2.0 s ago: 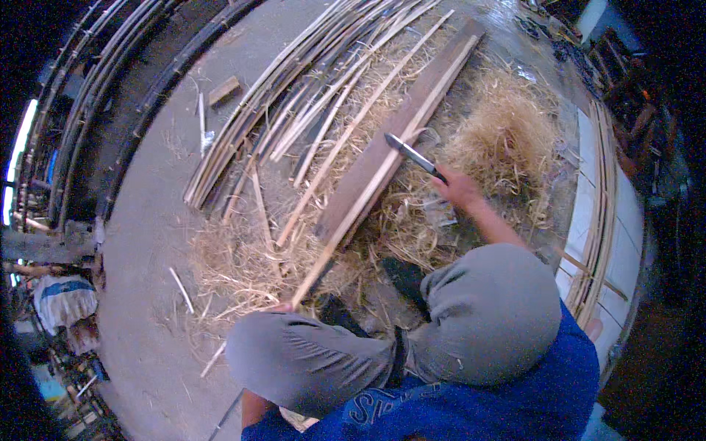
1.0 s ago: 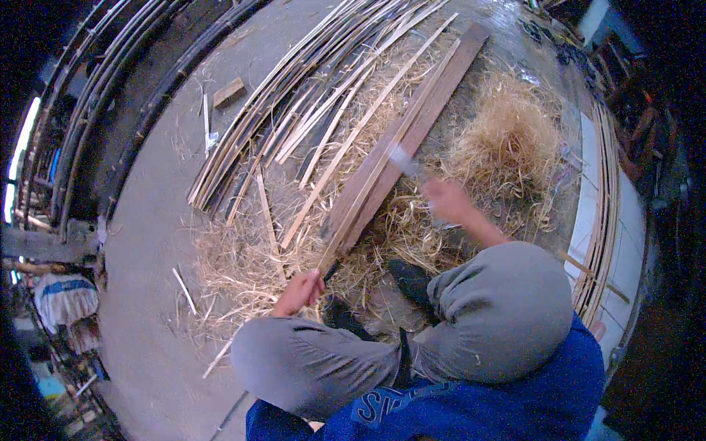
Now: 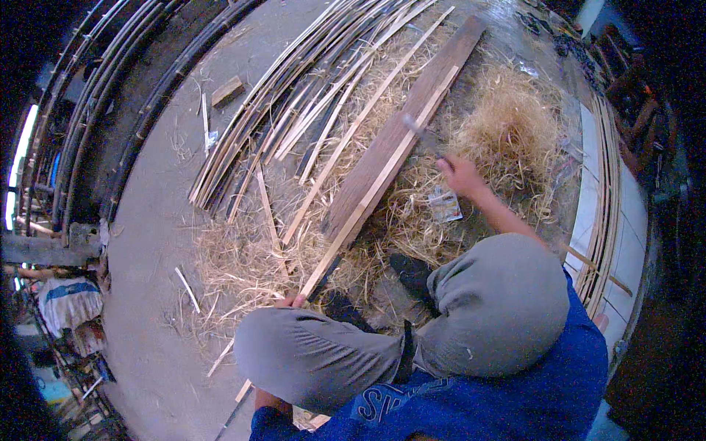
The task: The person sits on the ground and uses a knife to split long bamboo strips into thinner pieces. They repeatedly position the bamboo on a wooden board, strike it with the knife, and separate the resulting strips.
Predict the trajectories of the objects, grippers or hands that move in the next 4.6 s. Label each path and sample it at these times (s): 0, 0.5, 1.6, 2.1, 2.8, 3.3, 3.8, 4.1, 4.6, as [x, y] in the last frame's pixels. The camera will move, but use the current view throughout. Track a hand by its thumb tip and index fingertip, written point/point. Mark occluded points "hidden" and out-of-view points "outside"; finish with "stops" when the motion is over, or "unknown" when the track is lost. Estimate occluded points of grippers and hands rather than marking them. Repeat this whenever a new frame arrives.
knife with black handle: [426, 140] [411, 169] [414, 163] [374, 196] [405, 159] [421, 131] [394, 171] [401, 169] [405, 172]
long pale bamboo strip: [349, 226] [346, 229] [339, 241] [330, 258] [320, 268] [313, 271] [320, 269] [325, 263] [315, 274]
left hand: [301, 293]/[304, 302] [323, 275]/[316, 283] [314, 282]/[314, 298] [321, 269]/[323, 284] [318, 274]/[318, 283] [314, 276]/[312, 281] [327, 265]/[331, 276] [327, 259]/[331, 273] [325, 265]/[329, 276]
right hand: [434, 173]/[437, 167] [426, 191]/[428, 186] [426, 185]/[429, 174] [403, 209]/[403, 194] [425, 180]/[427, 169] [436, 156]/[442, 156] [406, 190]/[412, 184] [410, 199]/[413, 186] [425, 191]/[428, 181]

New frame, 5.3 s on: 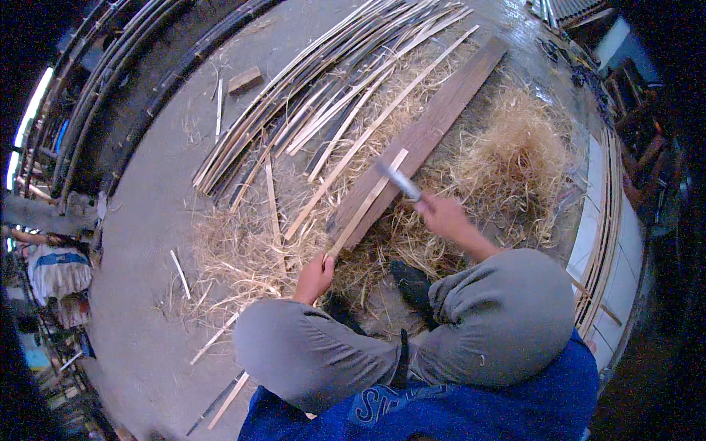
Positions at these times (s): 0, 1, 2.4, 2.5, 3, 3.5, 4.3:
knife with black handle: [405, 185] [365, 242] [416, 174] [420, 175] [419, 184] [418, 179] [402, 195]
long pale bamboo strip: [321, 268] [325, 263] [316, 285] [316, 285] [316, 285] [316, 285] [310, 274]
left hand: [332, 257]/[327, 259] [331, 251]/[332, 267] [250, 286]/[251, 285] [224, 285]/[229, 275] outside [210, 307]/[227, 300] [318, 258]/[320, 267]
right hand: [420, 206]/[422, 198] [399, 249]/[400, 234] [430, 199]/[436, 187] [431, 199]/[437, 188] [427, 210]/[434, 201] [429, 205]/[435, 194] [407, 224]/[409, 207]

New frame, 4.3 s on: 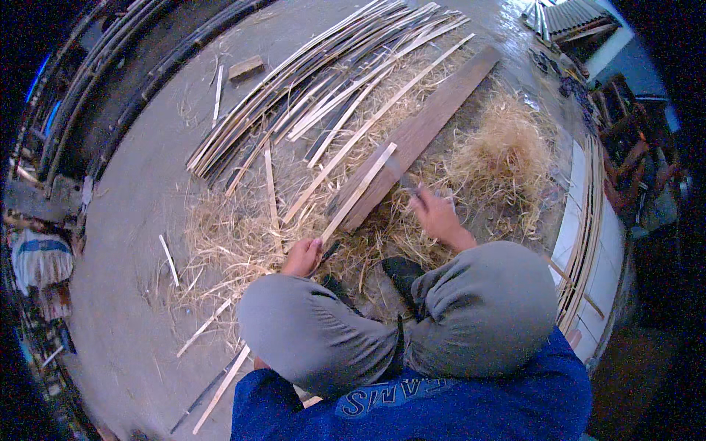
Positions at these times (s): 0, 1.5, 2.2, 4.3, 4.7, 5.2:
knife with black handle: [406, 182] [371, 196] [425, 162] [374, 198] [369, 188] [369, 204]
long pale bamboo strip: [309, 258] [318, 259] [290, 279] [270, 292] stops
long pale bamboo strip: [371, 121] [371, 121] [371, 121] [418, 136] [413, 135] [410, 138]
left hand: [318, 241]/[319, 251] [325, 249]/[321, 261] [283, 309]/[276, 310] [413, 139]/[411, 140] [418, 140]/[411, 144] [420, 131]/[414, 134]
right hand: [410, 209]/[412, 194] [393, 217]/[397, 211] [436, 184]/[442, 176] [405, 230]/[404, 223] [396, 228]/[388, 228] [395, 235]/[392, 226]

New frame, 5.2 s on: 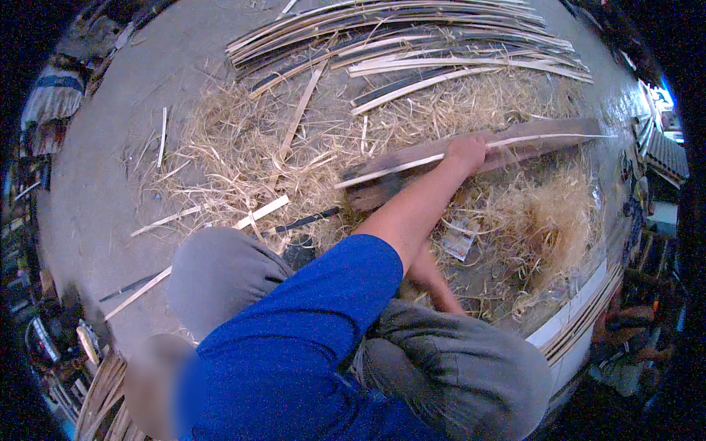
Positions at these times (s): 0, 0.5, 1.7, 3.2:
knife with black handle: [390, 187] [325, 218] [428, 157] [419, 199]
long pale bamboo strip: [472, 148] [471, 143] [476, 150] [499, 149]
left hand: [487, 150]/[479, 147] [479, 145]/[473, 143] [489, 159]/[477, 156] [320, 151]/[303, 128]
right hand: [397, 237]/[399, 223] [359, 262]/[360, 242] [390, 246]/[392, 241] [411, 230]/[424, 225]

